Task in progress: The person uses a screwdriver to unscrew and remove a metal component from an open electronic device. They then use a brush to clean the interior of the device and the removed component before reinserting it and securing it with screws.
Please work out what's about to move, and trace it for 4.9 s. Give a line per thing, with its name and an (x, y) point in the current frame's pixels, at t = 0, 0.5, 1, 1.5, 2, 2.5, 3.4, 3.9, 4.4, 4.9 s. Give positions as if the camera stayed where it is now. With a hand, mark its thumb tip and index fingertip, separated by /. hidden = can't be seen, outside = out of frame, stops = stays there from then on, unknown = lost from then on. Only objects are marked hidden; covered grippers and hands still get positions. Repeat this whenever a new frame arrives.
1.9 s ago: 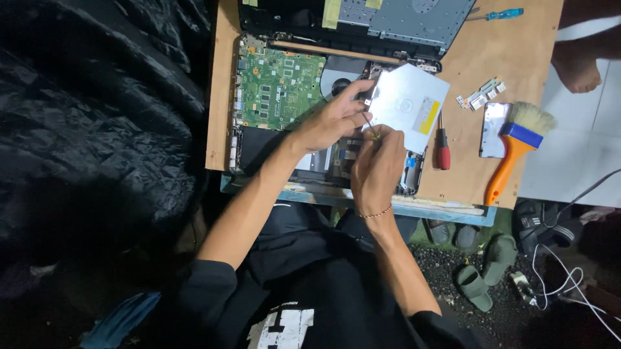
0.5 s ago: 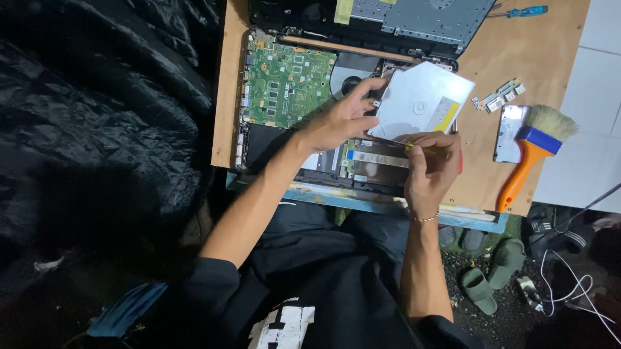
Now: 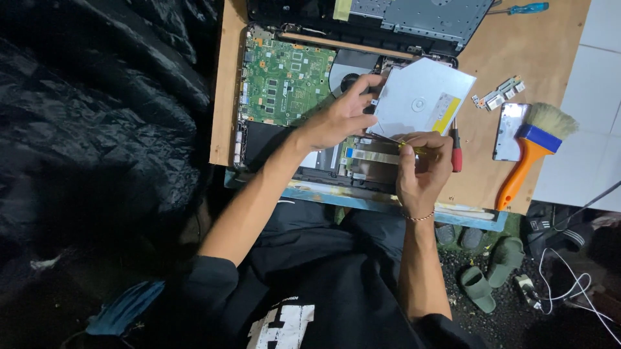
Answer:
small yellow-handled screwdriver: (405, 145) (404, 145) (404, 146) (400, 149) (392, 146) (396, 146) (382, 145) (420, 148) (458, 151) (495, 154)
right hand: (405, 143)/(411, 143) (407, 144)/(411, 142) (407, 145)/(411, 143) (394, 150)/(403, 143) (388, 146)/(386, 139) (404, 152)/(397, 141) (378, 136)/(376, 131) (375, 140)/(377, 131) (386, 141)/(385, 129) (495, 147)/(497, 149)

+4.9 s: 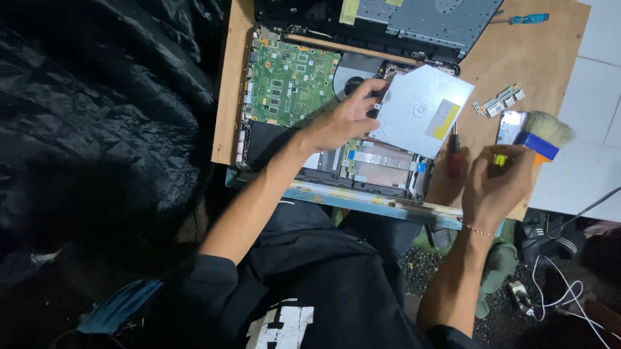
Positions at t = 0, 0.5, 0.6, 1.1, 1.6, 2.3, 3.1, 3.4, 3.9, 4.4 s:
silver optical drive with yellow label: (422, 110) (422, 107) (422, 107) (429, 103) (400, 108) stops
small yellow-handled screwdriver: (495, 159) (486, 162) (493, 162) (456, 167) (446, 161) (455, 166) (453, 173) (452, 172) (447, 171) (448, 165)
left hand: (382, 125)/(391, 89) (383, 125)/(388, 88) (381, 124)/(387, 86) (380, 111)/(392, 73) (393, 124)/(394, 108) (403, 132)/(392, 109) (394, 128)/(385, 101) (391, 126)/(386, 101) (391, 128)/(389, 110) (393, 130)/(386, 112)
right hand: (495, 152)/(497, 155) (479, 153)/(485, 153) (480, 155)/(488, 152) (433, 147)/(424, 150) (422, 148)/(416, 142) (463, 164)/(463, 164) (460, 169)/(461, 166) (459, 169)/(460, 167) (445, 163)/(449, 164) (438, 159)/(454, 158)

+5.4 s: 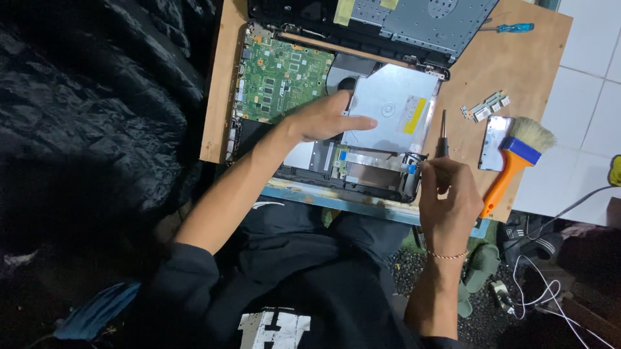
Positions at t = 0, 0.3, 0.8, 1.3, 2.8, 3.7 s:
small yellow-handled screwdriver: (432, 165) (433, 167) (437, 168) (443, 165) (468, 178) (455, 169)
left hand: (394, 128)/(376, 108) (395, 127)/(374, 109) (395, 124)/(376, 116) (394, 124)/(374, 114) (375, 126)/(381, 111) (399, 127)/(378, 115)
right hand: (429, 162)/(431, 161) (433, 172)/(427, 164) (425, 165)/(440, 157) (432, 166)/(439, 156) (458, 172)/(465, 170) (457, 181)/(462, 156)

